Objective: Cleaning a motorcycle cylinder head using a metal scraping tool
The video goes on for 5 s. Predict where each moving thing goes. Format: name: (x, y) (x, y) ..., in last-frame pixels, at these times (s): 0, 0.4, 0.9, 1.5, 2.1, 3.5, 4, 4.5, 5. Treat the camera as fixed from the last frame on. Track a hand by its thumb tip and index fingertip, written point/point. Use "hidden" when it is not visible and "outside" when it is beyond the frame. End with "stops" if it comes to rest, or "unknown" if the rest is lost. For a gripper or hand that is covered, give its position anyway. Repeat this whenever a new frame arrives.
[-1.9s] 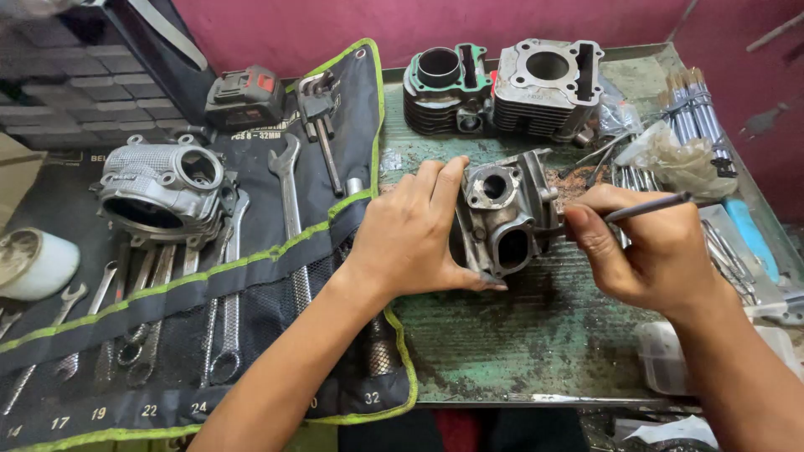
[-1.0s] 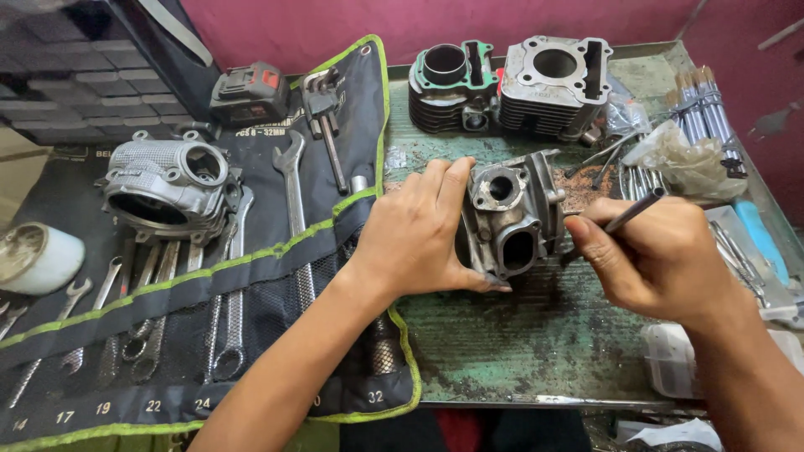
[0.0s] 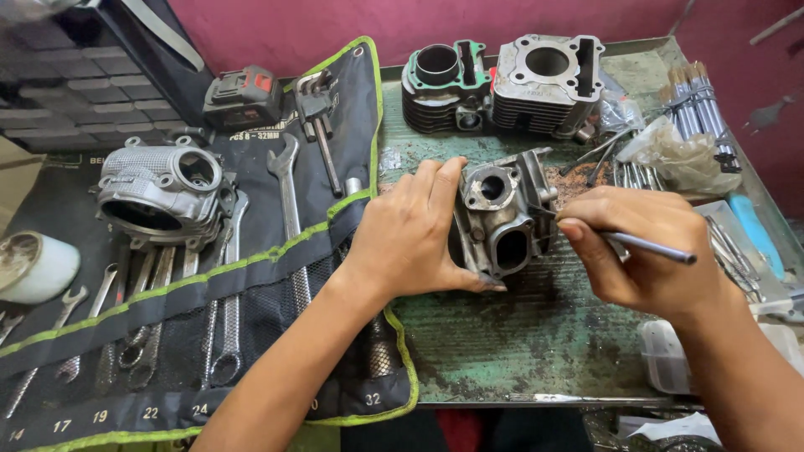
thin long-handled scraping brush tool: (613, 235) (658, 206) (623, 230) (676, 194) (649, 210) (616, 228) (610, 224) (607, 237) (669, 201)
right hand: (569, 223)/(561, 227) (603, 194)/(607, 190) (585, 189)/(628, 252) (622, 160)/(628, 170) (600, 203)/(591, 198) (553, 227)/(565, 209) (567, 220)/(559, 206) (570, 241)/(576, 242) (615, 187)/(607, 196)

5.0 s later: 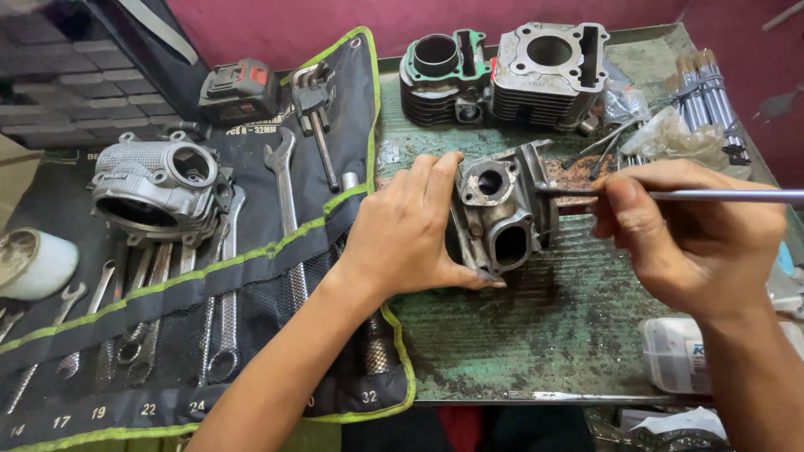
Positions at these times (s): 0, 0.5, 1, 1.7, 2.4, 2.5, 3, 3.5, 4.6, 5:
thin long-handled scraping brush tool: (672, 196) (606, 224) (677, 197) (620, 216) (587, 238) (605, 219) (606, 214) (646, 187) (624, 178) (623, 174)
right hand: (616, 181)/(608, 191) (563, 216)/(567, 209) (614, 195)/(607, 203) (577, 233)/(579, 225) (556, 234)/(573, 248) (566, 230)/(577, 231) (560, 228)/(564, 222) (589, 188)/(590, 205) (574, 188)/(590, 205) (574, 190)/(583, 200)

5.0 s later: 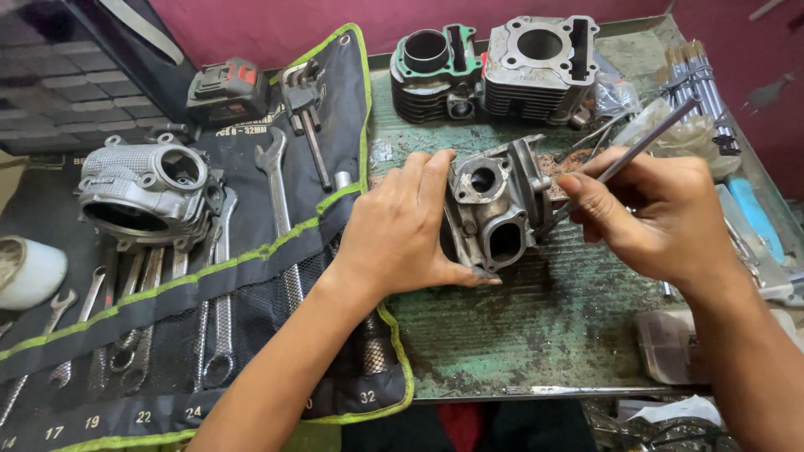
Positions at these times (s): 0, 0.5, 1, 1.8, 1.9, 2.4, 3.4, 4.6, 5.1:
thin long-handled scraping brush tool: (616, 167) (616, 166) (629, 178) (614, 179) (628, 175) (617, 182) (606, 191) (603, 193) (615, 193)
right hand: (567, 185)/(576, 194) (571, 186)/(577, 190) (576, 176)/(595, 185) (560, 194)/(566, 197) (573, 191)/(586, 200) (573, 199)/(578, 204) (555, 208)/(552, 211) (561, 208)/(562, 217) (563, 206)/(561, 221)

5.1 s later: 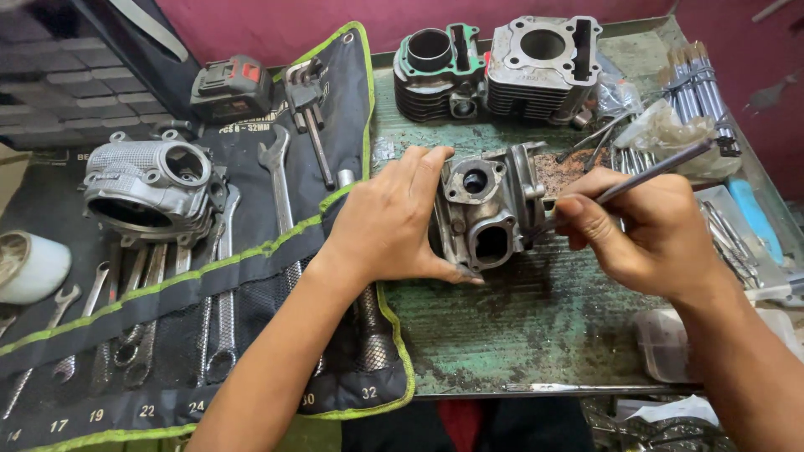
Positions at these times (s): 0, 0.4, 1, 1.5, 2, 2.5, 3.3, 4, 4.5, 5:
thin long-handled scraping brush tool: (616, 191) (609, 187) (648, 191) (655, 196) (619, 229) (625, 216) (643, 196) (650, 183) (642, 201) (634, 215)
right hand: (565, 204)/(562, 219) (561, 203)/(560, 218) (585, 195)/(574, 198) (595, 202)/(587, 208) (567, 226)/(565, 222) (568, 214)/(567, 201) (581, 187)/(577, 178) (589, 185)/(582, 199) (587, 207)/(578, 203) (576, 218)/(566, 219)

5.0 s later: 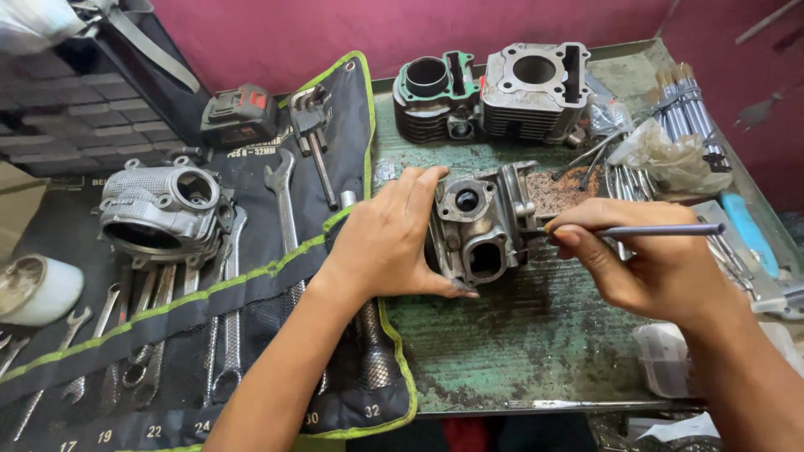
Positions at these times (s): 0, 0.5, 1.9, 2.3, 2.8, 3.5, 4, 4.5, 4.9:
silver motorcycle cylinder head: (481, 226) (481, 225) (482, 228) (481, 229) (488, 236) (500, 240) stops
thin long-handled scraping brush tool: (621, 232) (598, 227) (603, 282) (657, 242) (652, 237) (688, 224) (631, 259) (629, 275) (644, 253)
left hand: (473, 298)/(441, 171) (474, 299)/(442, 171) (475, 296)/(440, 171) (473, 291)/(438, 178) (473, 306)/(452, 191) (483, 315)/(471, 202) (477, 311)/(462, 198) (486, 316)/(471, 201) (483, 316)/(473, 201)
right hand: (566, 236)/(557, 236) (554, 240)/(545, 238) (552, 249)/(548, 232) (599, 217)/(581, 210) (592, 219)/(576, 207) (635, 215)/(614, 226) (581, 246)/(572, 257) (576, 257)/(573, 265) (598, 236)/(579, 226)

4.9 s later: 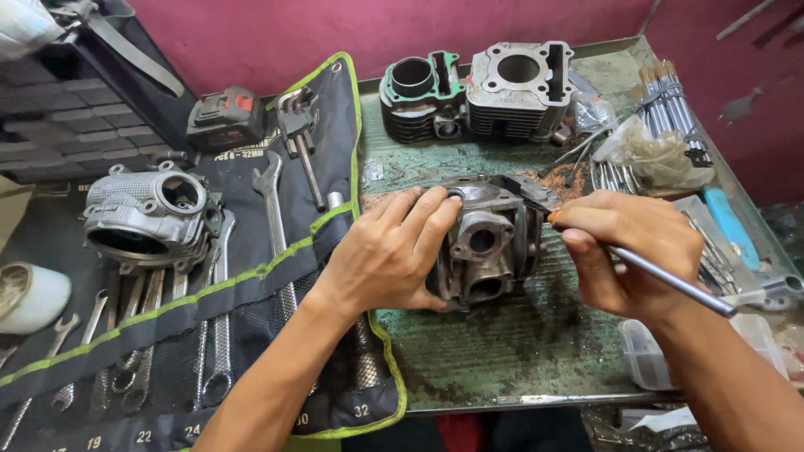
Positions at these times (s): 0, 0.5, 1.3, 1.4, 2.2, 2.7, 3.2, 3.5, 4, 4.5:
silver motorcycle cylinder head: (484, 240) (483, 238) (488, 238) (491, 240) (493, 240) (495, 240) stops
thin long-handled scraping brush tool: (618, 251) (665, 237) (646, 194) (649, 185) (694, 192) (693, 190) (678, 186) (690, 177) (693, 191) (683, 202)
left hand: (467, 314)/(454, 201) (467, 316)/(454, 201) (468, 318)/(464, 210) (467, 317)/(464, 211) (474, 322)/(465, 211) (475, 318)/(469, 214) (469, 320)/(466, 215) (463, 251)/(484, 230) (461, 259)/(478, 229) (467, 256)/(488, 234)
right hand: (573, 235)/(556, 225) (611, 224)/(592, 237) (604, 205)/(578, 231) (606, 191)/(582, 227) (653, 176)/(634, 185) (668, 169)/(637, 184) (622, 181)/(602, 212) (642, 161)/(640, 201) (650, 166)/(636, 202) (645, 179)/(635, 209)

